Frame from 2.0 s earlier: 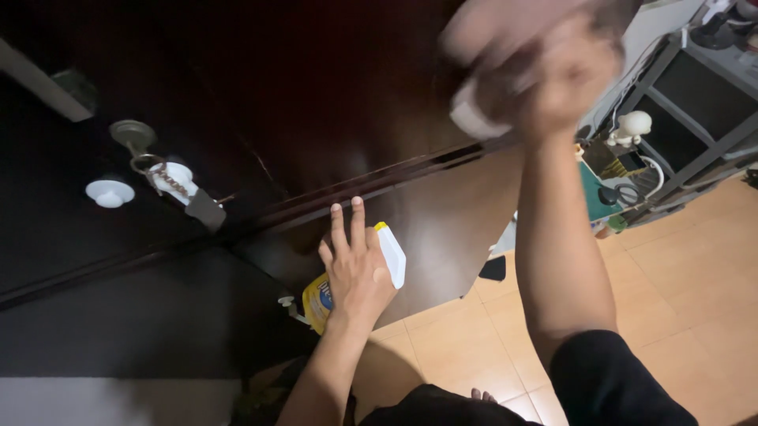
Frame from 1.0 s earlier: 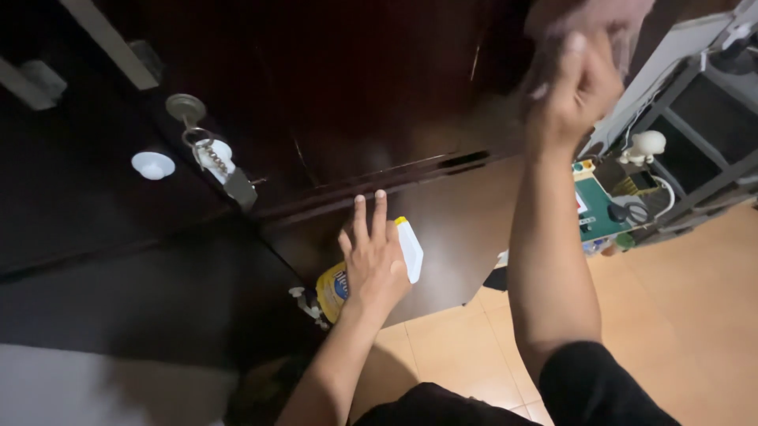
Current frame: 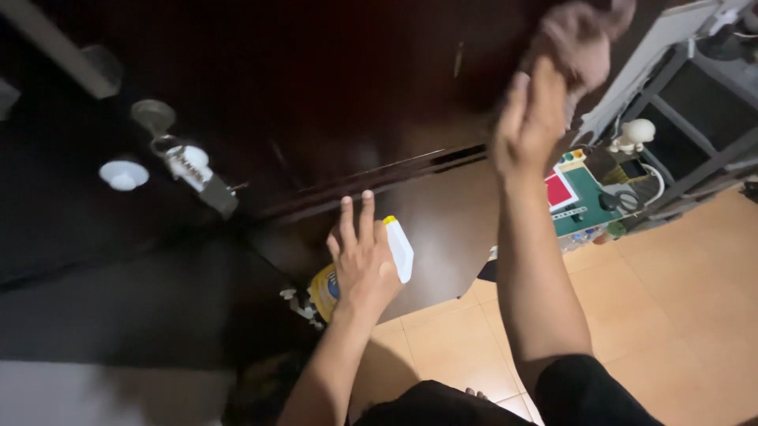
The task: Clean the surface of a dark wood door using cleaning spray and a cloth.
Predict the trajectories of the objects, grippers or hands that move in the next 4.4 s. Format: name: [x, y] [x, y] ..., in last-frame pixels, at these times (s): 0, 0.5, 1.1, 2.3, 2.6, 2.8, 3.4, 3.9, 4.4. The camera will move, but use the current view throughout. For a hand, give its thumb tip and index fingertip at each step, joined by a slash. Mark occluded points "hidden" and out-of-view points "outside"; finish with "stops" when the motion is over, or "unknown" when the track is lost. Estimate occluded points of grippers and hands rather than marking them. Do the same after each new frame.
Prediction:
pink cleaning cloth: [578, 50] [583, 31] [558, 41] [581, 45] [461, 24] [488, 97] [472, 18] [550, 0] [574, 65]
right hand: [517, 88]/[531, 57] [518, 85]/[520, 42] [508, 99]/[513, 58] [568, 36]/outside [431, 69]/[448, 19] [464, 138]/[474, 106] [455, 43]/[464, 10] outside [532, 113]/[551, 81]

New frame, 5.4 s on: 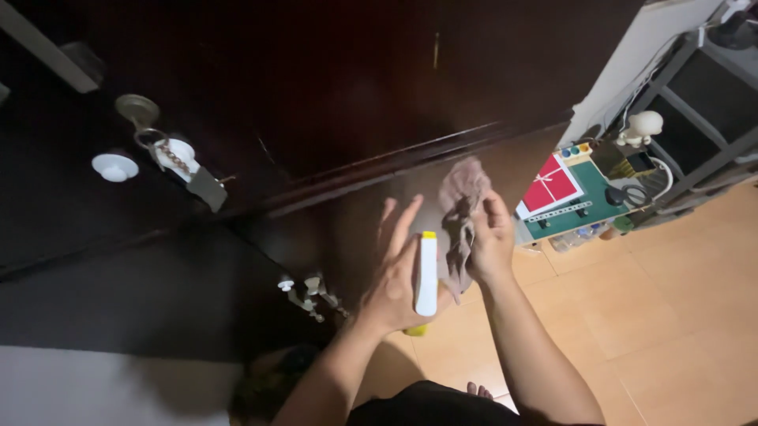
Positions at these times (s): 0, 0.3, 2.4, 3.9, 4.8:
yellow Pledge spray bottle: [423, 293] [462, 315] [517, 272] [500, 263] [501, 272]
pink cleaning cloth: [463, 213] [467, 229] [466, 28] hidden hidden
left hand: [452, 287]/[436, 249] [481, 303]/[474, 266] [575, 6]/outside unknown
right hand: [475, 205]/[477, 186] [478, 236]/[486, 225] [505, 250]/[514, 220] [528, 224]/[517, 198] [541, 236]/[525, 211]

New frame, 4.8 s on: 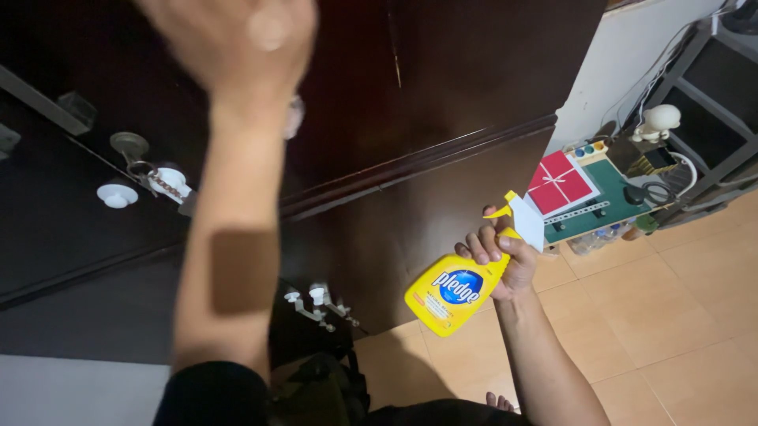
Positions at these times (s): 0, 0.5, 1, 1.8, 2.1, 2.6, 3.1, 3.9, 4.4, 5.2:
yellow Pledge spray bottle: [469, 276] [475, 267] [475, 274] [476, 270] [478, 272] [492, 269] [497, 264] stops
pink cleaning cloth: hidden [369, 109] [329, 121] [270, 138] [269, 140] [491, 70] [363, 128] [286, 118] [361, 100] [458, 76]
right hand: [506, 240]/[489, 216] [512, 235]/[498, 209] [509, 243]/[495, 216] [512, 247]/[496, 214] [517, 247]/[501, 181] [534, 245]/[517, 186] [535, 244]/[518, 197] [526, 253]/[515, 214] stops

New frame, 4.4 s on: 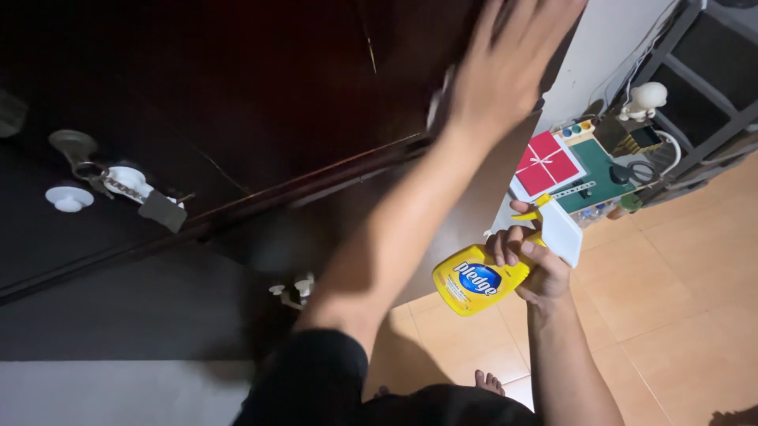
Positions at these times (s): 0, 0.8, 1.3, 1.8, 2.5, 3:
yellow Pledge spray bottle: [496, 267] [494, 264] [495, 263] [499, 260] [473, 261] [481, 252]
pink cleaning cloth: [345, 90] [448, 61] [153, 9] [542, 19] [452, 83] [396, 123]
right hand: [526, 249]/[513, 209] [527, 244]/[513, 204] [524, 242]/[512, 204] [528, 243]/[516, 203] [493, 242]/[479, 204] [502, 229]/[490, 193]

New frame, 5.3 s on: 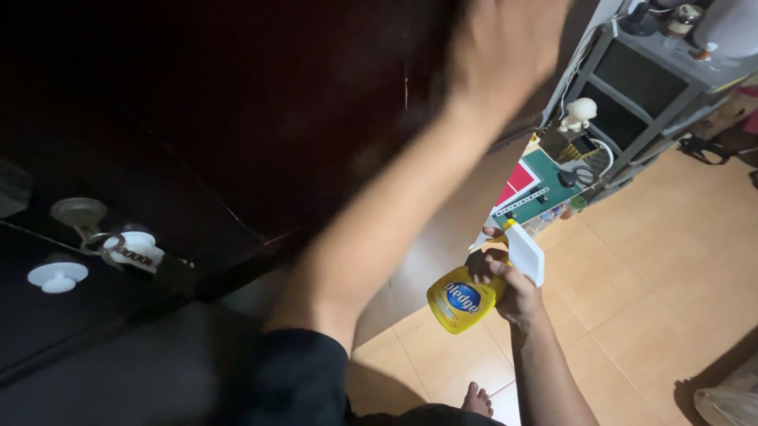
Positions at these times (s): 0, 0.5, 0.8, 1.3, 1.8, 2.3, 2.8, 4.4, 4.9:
yellow Pledge spray bottle: [476, 286] [475, 290] [474, 294] [491, 293] [474, 294] [500, 294] [479, 292] [478, 291] [487, 285]
pink cleaning cloth: hidden [424, 202] [321, 255] [496, 152] [338, 261] [478, 188] [346, 266] hidden [379, 64]
left hand: [534, 31]/[537, 7] [416, 234]/[434, 201] [342, 263]/[340, 241] [487, 177]/[501, 145] [347, 278]/[347, 257] [474, 204]/[485, 177] [356, 282]/[356, 262] unknown
right hand: [494, 266]/[485, 231] [490, 268]/[482, 234] [487, 271]/[477, 236] [507, 274]/[499, 241] [489, 273]/[482, 240] [516, 273]/[510, 239] [494, 271]/[485, 238] [491, 270]/[482, 236] [503, 267]/[496, 235]

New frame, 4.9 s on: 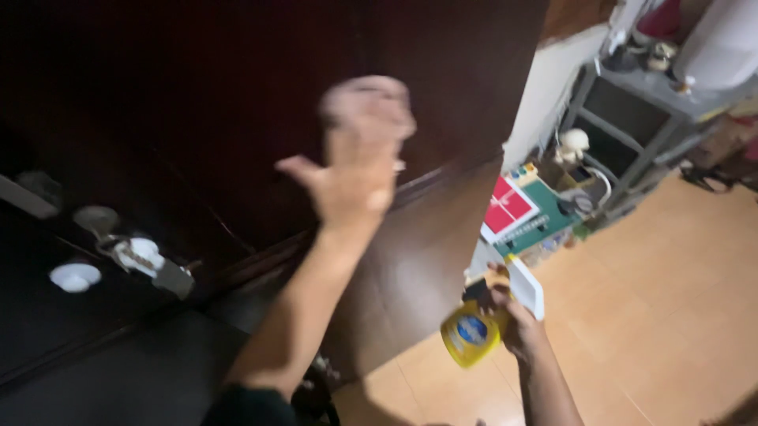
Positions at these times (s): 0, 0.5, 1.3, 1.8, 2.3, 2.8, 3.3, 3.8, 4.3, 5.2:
yellow Pledge spray bottle: [483, 319] [498, 323] [499, 325] [502, 334] [476, 342] [480, 342] [463, 343] [461, 342] [475, 343] [496, 345]
pink cleaning cloth: [368, 115] [392, 86] [434, 35] [466, 197] [297, 314] [456, 244] [361, 305] [224, 177] [453, 154] [492, 107]
left hand: [382, 143]/[387, 103] [511, 14]/[514, 5] [432, 44]/outside [458, 231]/[464, 204] [326, 314]/[313, 303] [449, 263]/[460, 236] [352, 330]/[367, 308] [187, 120]/[137, 76] [447, 191]/[452, 154] [506, 130]/[512, 90]
right hand: [498, 301]/[491, 270] [511, 302]/[504, 271] [511, 302]/[504, 272] [513, 311]/[506, 279] [483, 320]/[475, 290] [489, 320]/[481, 289] [468, 319]/[458, 290] [467, 319]/[457, 288] [484, 319]/[475, 288] [508, 322]/[501, 290]

